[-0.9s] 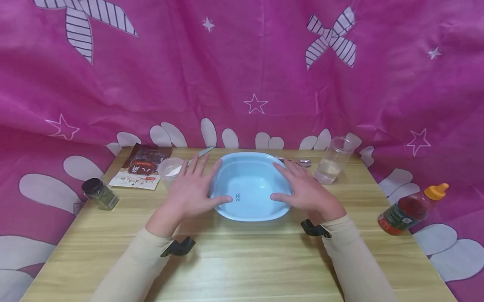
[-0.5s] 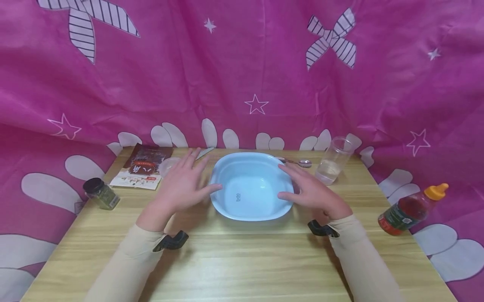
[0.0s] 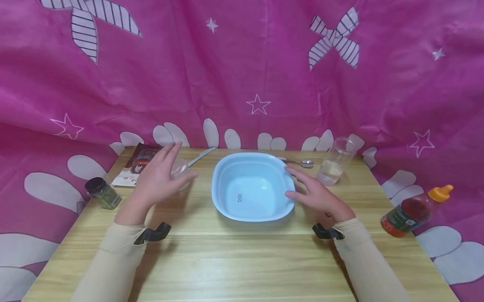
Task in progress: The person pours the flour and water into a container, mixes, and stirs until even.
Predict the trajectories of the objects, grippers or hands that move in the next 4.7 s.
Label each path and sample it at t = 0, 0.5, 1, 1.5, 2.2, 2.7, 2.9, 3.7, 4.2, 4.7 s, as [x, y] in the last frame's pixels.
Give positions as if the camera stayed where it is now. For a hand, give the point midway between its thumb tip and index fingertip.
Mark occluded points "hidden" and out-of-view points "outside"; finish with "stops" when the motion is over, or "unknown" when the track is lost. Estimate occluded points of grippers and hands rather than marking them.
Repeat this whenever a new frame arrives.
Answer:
small translucent plastic cup of flour: [180, 170] [180, 170] [180, 170] [176, 174] [177, 172] [178, 166] [181, 163] [204, 152] [218, 155] [229, 158]
left hand: [182, 158] [170, 159] [169, 162] [170, 169] [171, 171] [175, 164] [177, 161] [200, 154] [212, 157] [222, 159]

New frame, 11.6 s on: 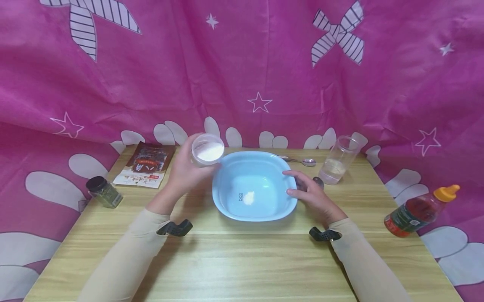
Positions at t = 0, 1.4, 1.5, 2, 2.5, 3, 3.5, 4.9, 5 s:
small translucent plastic cup of flour: [207, 151] [180, 169] stops
left hand: [206, 150] [174, 167] [174, 167] [174, 168] [171, 156] [197, 165] [214, 177] stops
right hand: [280, 181] [281, 182] [281, 181] [281, 182] [281, 181] [281, 182] [286, 176] [356, 151] [357, 152]

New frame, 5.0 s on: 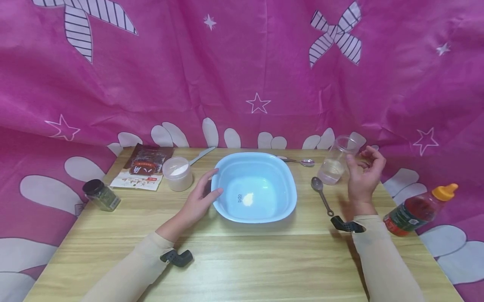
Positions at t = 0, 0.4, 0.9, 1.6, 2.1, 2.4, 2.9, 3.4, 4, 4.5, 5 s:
tall clear drinking glass: [337, 160] [337, 160] [337, 160] [337, 160] [337, 161] [334, 158] [327, 154] [316, 153] [302, 153] [295, 157] [291, 160]
right hand: [356, 151] [349, 151] [340, 152] [333, 155] [332, 155] [329, 153] [321, 150] [307, 151] [295, 155] [292, 158] [288, 160]

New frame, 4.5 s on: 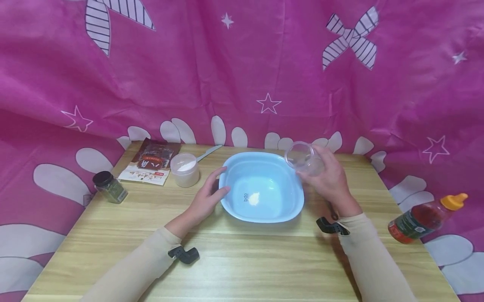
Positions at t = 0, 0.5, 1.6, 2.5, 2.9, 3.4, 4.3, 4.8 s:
tall clear drinking glass: [305, 159] [301, 161] [297, 166] stops

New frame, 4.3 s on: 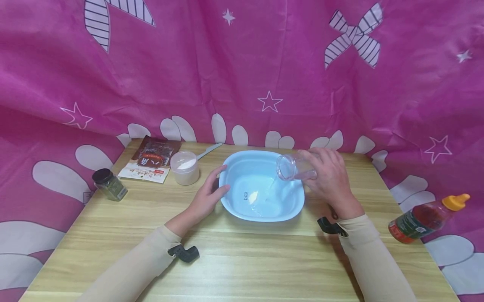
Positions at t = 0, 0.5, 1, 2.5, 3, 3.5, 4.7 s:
tall clear drinking glass: [297, 168] [297, 168] [299, 163] [347, 156] stops
right hand: [297, 164] [297, 164] [298, 161] [340, 152] [342, 148] [340, 149] [348, 160]

